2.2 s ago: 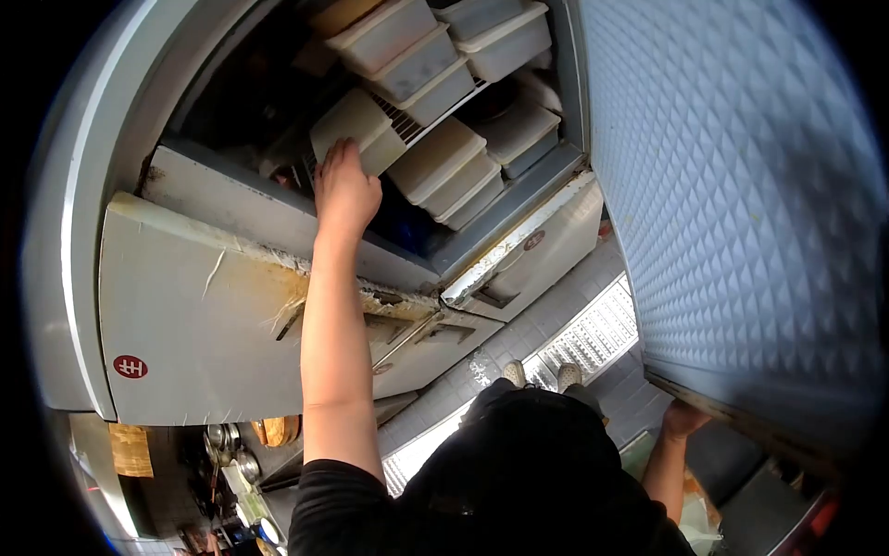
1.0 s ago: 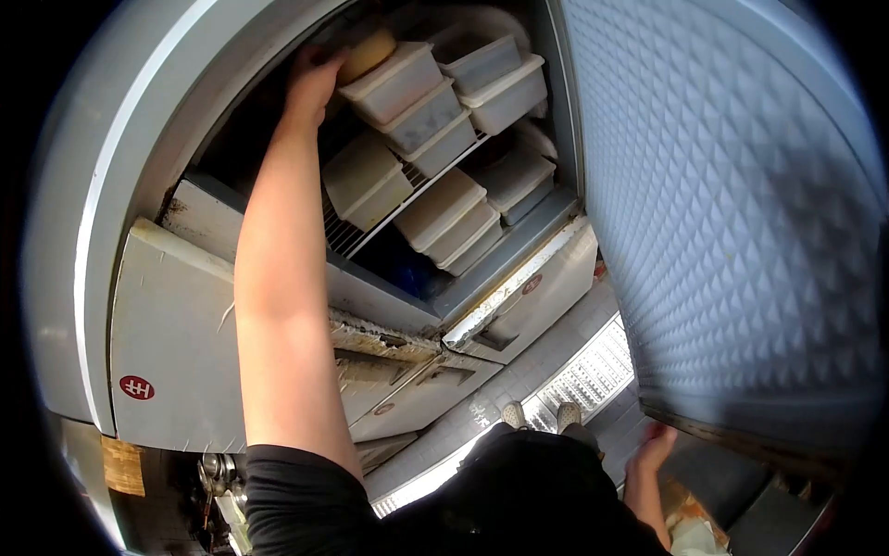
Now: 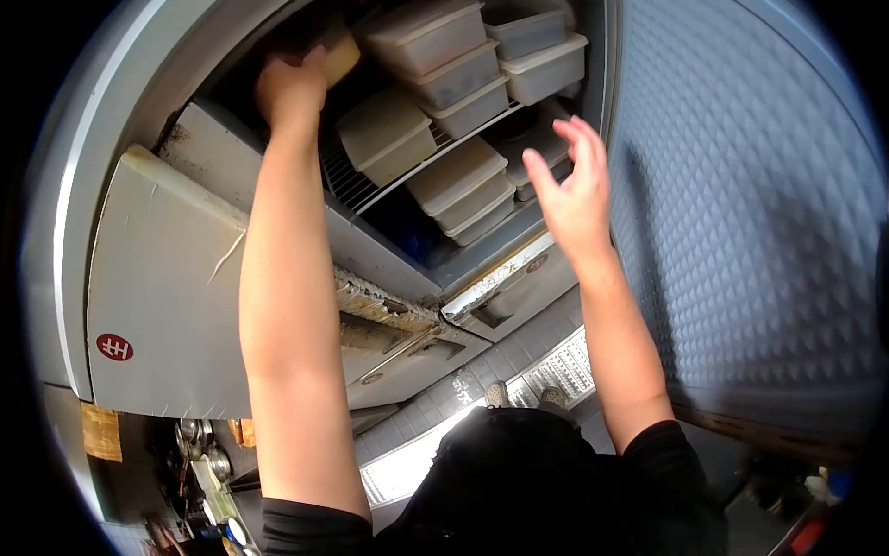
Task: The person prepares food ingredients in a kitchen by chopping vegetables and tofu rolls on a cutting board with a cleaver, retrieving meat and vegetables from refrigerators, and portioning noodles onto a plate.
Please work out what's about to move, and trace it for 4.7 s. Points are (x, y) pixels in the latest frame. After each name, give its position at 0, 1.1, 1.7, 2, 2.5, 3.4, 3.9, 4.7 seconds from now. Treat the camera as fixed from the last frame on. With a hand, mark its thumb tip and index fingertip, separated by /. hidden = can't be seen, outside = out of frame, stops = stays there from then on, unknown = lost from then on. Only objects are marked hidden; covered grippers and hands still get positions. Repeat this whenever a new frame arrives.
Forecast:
refrigerator door with blue quilted lining: (743, 229) (743, 229) (768, 261) (778, 261) (752, 215) hidden hidden hidden
round tan tub: (331, 53) (374, 110) (374, 110) (374, 110) (374, 110) hidden hidden hidden
white plastic box of minced meat: (431, 36) (445, 38) (455, 20) (418, 22) (428, 201) (290, 475) (265, 513) (233, 512)
translucent meat box lid: (421, 19) (439, 16) outside outside (395, 156) (281, 476) (261, 519) (216, 534)
left hand: (324, 47)/(296, 64) (409, 39)/(416, 24) (437, 71)/outside (411, 89)/outside (401, 294)/(328, 265) (283, 531)/(274, 530) (268, 534)/(254, 534) (218, 543)/(225, 534)
right hand: (532, 155)/(561, 129) (647, 413)/(647, 409) (657, 415)/(674, 404) (636, 412)/(654, 399) (671, 407)/(692, 392) (278, 482)/(277, 487) (250, 513)/(262, 520) (216, 500)/(226, 513)

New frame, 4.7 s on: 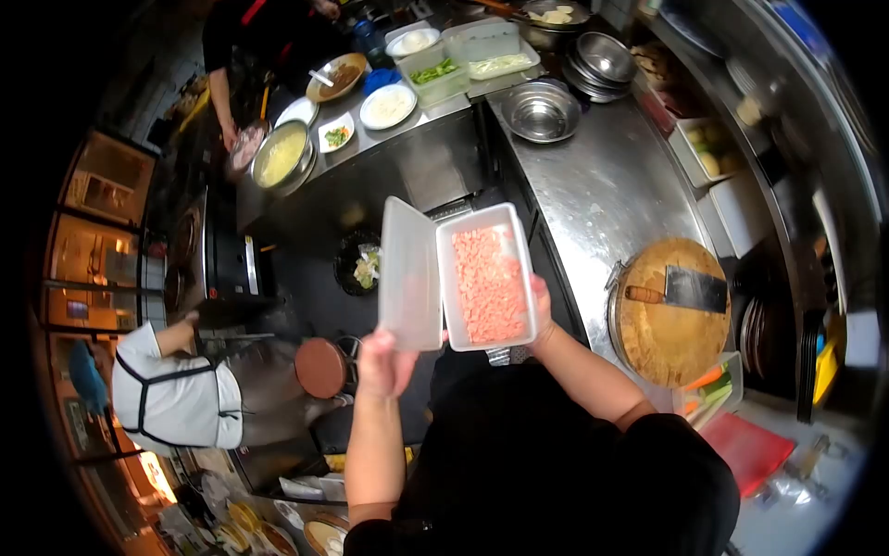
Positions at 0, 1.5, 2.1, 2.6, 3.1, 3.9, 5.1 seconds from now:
white plastic box of minced meat: (488, 278) (387, 107) (414, 109) (382, 103) (378, 108) (436, 127) (546, 235)
translucent meat box lid: (410, 275) (339, 118) (373, 115) (345, 108) (345, 118) (408, 120) (537, 169)
handful of minced meat: hidden hidden (422, 107) (380, 97) (323, 98) (337, 123) (340, 108)
left hand: (387, 334)/(416, 283) (402, 113)/(383, 86) (423, 103)/(421, 98) (379, 85)/(384, 87) (318, 88)/(324, 89) (328, 120)/(329, 121) (494, 149)/(494, 96)
right hand: (533, 271)/(481, 261) (413, 88)/(390, 98) (438, 93)/(416, 102) (404, 84)/(384, 99) (398, 90)/(383, 102) (457, 113)/(453, 115) (571, 272)/(561, 224)

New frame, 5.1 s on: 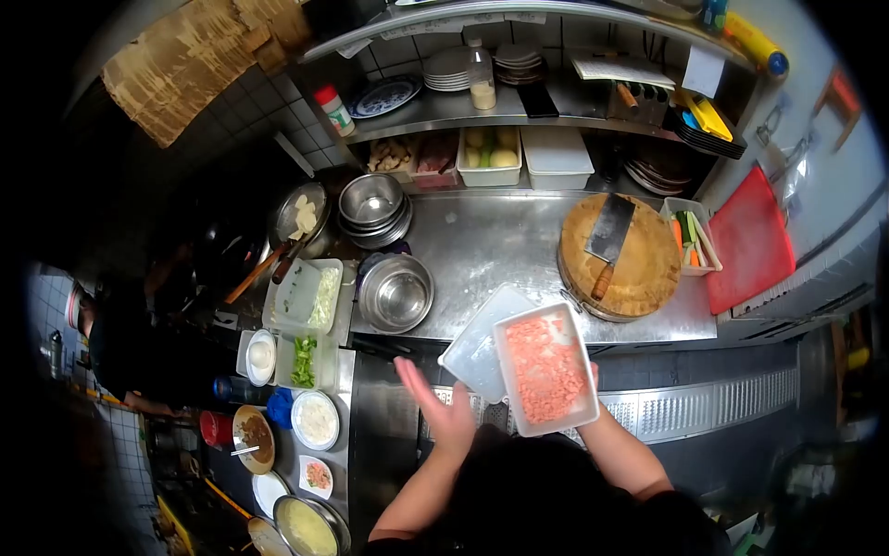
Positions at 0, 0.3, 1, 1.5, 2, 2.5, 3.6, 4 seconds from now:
white plastic box of minced meat: (546, 368) (541, 366) (592, 379) (725, 414) (788, 425) (822, 362) hidden hidden
translucent meat box lid: (482, 347) (484, 325) (586, 370) (726, 404) (789, 424) (823, 361) hidden hidden
left hand: (458, 383)/(410, 360) (474, 346)/(474, 326) (543, 431)/(579, 408) (703, 419)/(699, 403) (778, 435)/(777, 419) (816, 360)/(814, 351) unknown
right hand: (588, 361)/(538, 349) (591, 372)/(547, 340) (612, 399)/(582, 362) (738, 435)/(727, 407) (775, 454)/(778, 443) (845, 358)/(834, 358) unknown

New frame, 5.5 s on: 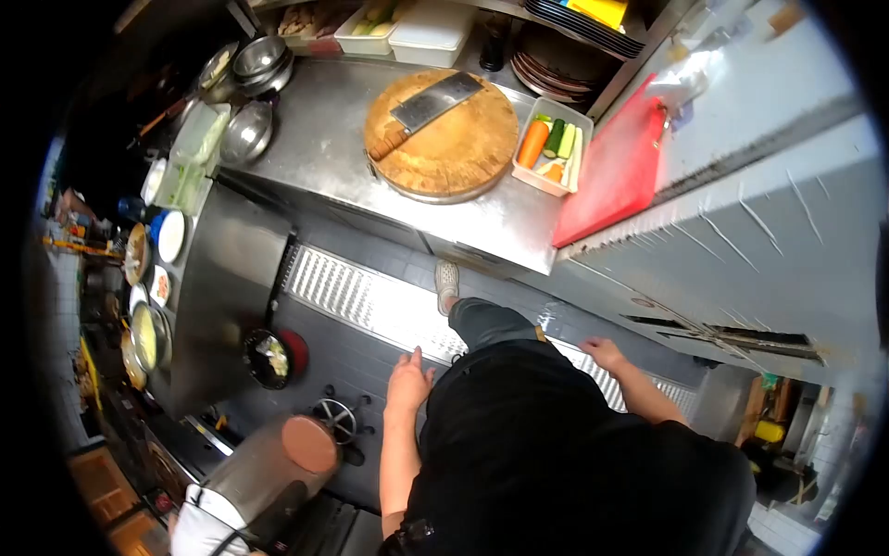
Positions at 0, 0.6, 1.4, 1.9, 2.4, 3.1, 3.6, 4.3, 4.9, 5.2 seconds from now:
cleaver with wooden handle: (428, 107) (428, 107) (387, 101) (324, 125) (325, 121) (327, 125) (329, 129) (330, 129) (329, 111) (329, 111)
white tofu box lid: (432, 25) (432, 25) (423, 31) (432, 36) (426, 31) (380, 31) stops
stack of pale tofu slices: hidden hidden hidden hidden hidden hidden (442, 34) (428, 30) (443, 65) (443, 90)
left hand: (432, 372)/(416, 348) (338, 209)/(333, 184) (329, 130)/(344, 114) (297, 157)/(301, 142) (298, 156)/(304, 141) (303, 158)/(307, 139) (305, 155)/(308, 140) (306, 154)/(309, 138) (317, 128)/(310, 107) (366, 44)/(357, 44)
right hand: (582, 346)/(586, 341) (445, 47)/(452, 45) (441, 33)/(460, 36) (453, 39)/(460, 52) (453, 27)/(463, 34) (387, 34)/(402, 39) (447, 40)/(456, 25) (428, 30)/(439, 21) (454, 58)/(438, 62) (458, 84)/(440, 82)

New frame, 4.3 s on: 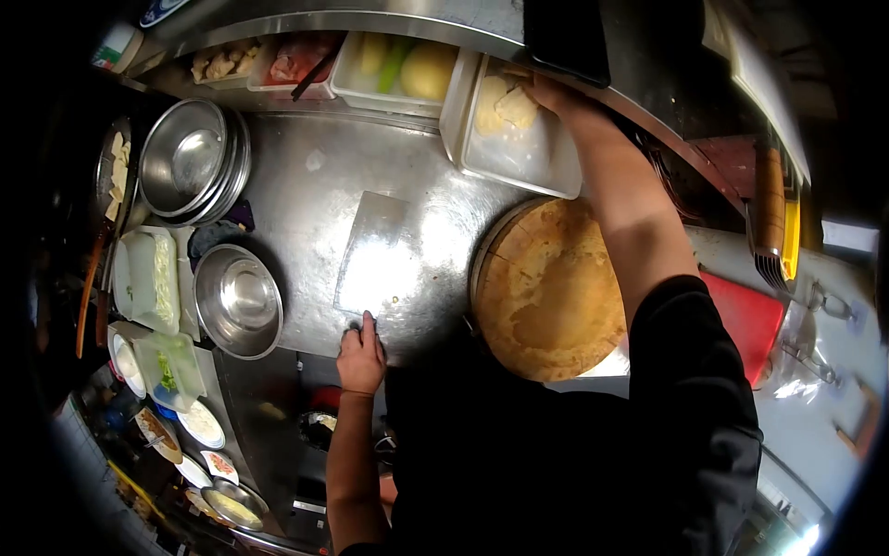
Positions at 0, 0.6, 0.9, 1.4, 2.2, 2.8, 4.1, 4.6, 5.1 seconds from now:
white tofu box lid: (457, 104) (457, 104) (457, 104) (548, 125) (534, 114) stops
stack of pale tofu slices: (520, 78) (625, 276) (631, 337) (640, 350) (613, 306) (599, 308) hidden (582, 306) (589, 311)
left hand: (375, 338)/(366, 313) (400, 330)/(372, 302) (449, 156)/(413, 135) (574, 167)/(584, 134) (579, 252)/(602, 204) (566, 312)/(601, 271) (576, 325)/(574, 285) (580, 324)/(567, 282) (579, 330)/(593, 290)
right hand: (525, 83)/(537, 60) (639, 264)/(607, 250) (644, 327)/(619, 308) (648, 351)/(636, 325) (606, 323)/(626, 293) (588, 325)/(606, 297) (596, 326)/(603, 304) (582, 318)/(588, 298) (592, 321)/(585, 310)

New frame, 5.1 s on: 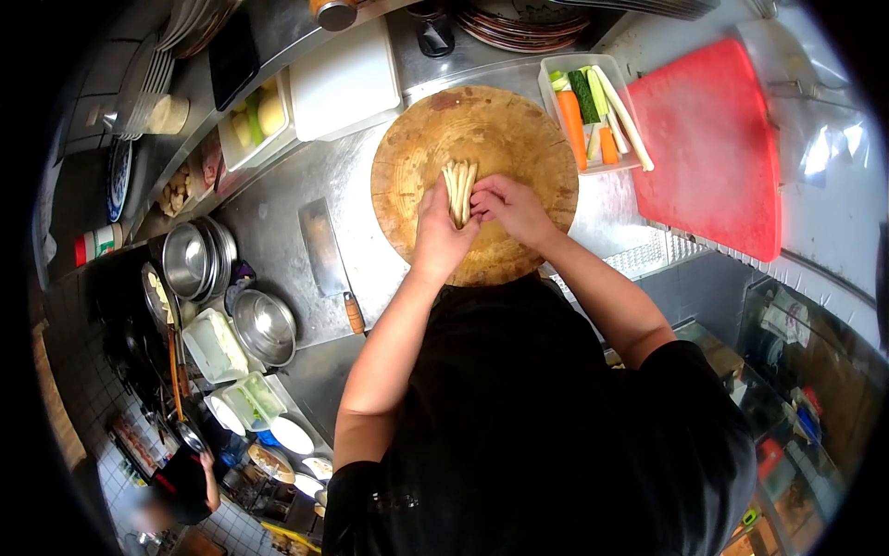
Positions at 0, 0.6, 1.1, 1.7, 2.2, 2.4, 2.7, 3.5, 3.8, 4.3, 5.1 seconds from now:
cleaver with wooden handle: (326, 254) (326, 254) (326, 254) (326, 254) (324, 255) (320, 255) (329, 223) (428, 153) (430, 155) (421, 157) (429, 152)
stack of pale tofu slices: (460, 192) (456, 213) (442, 202) (438, 203) (434, 207) (434, 208) (440, 204) stops
left hand: (466, 215)/(446, 171) (442, 229)/(430, 189) (425, 208)/(402, 190) (426, 211)/(399, 192) (358, 309)/(333, 292) (352, 302)/(326, 285) (371, 294)/(359, 282) (430, 252)/(411, 199) (429, 248)/(412, 187) (432, 249)/(404, 189) (437, 249)/(412, 188)
right hand: (476, 199)/(475, 192) (476, 229)/(462, 191) (457, 201)/(466, 180) (459, 210)/(465, 176) (453, 209)/(461, 182) (456, 206)/(464, 181) (458, 203)/(478, 170) (457, 200)/(482, 168) (418, 132)/(460, 157) (406, 130)/(427, 148) (416, 127)/(435, 145)

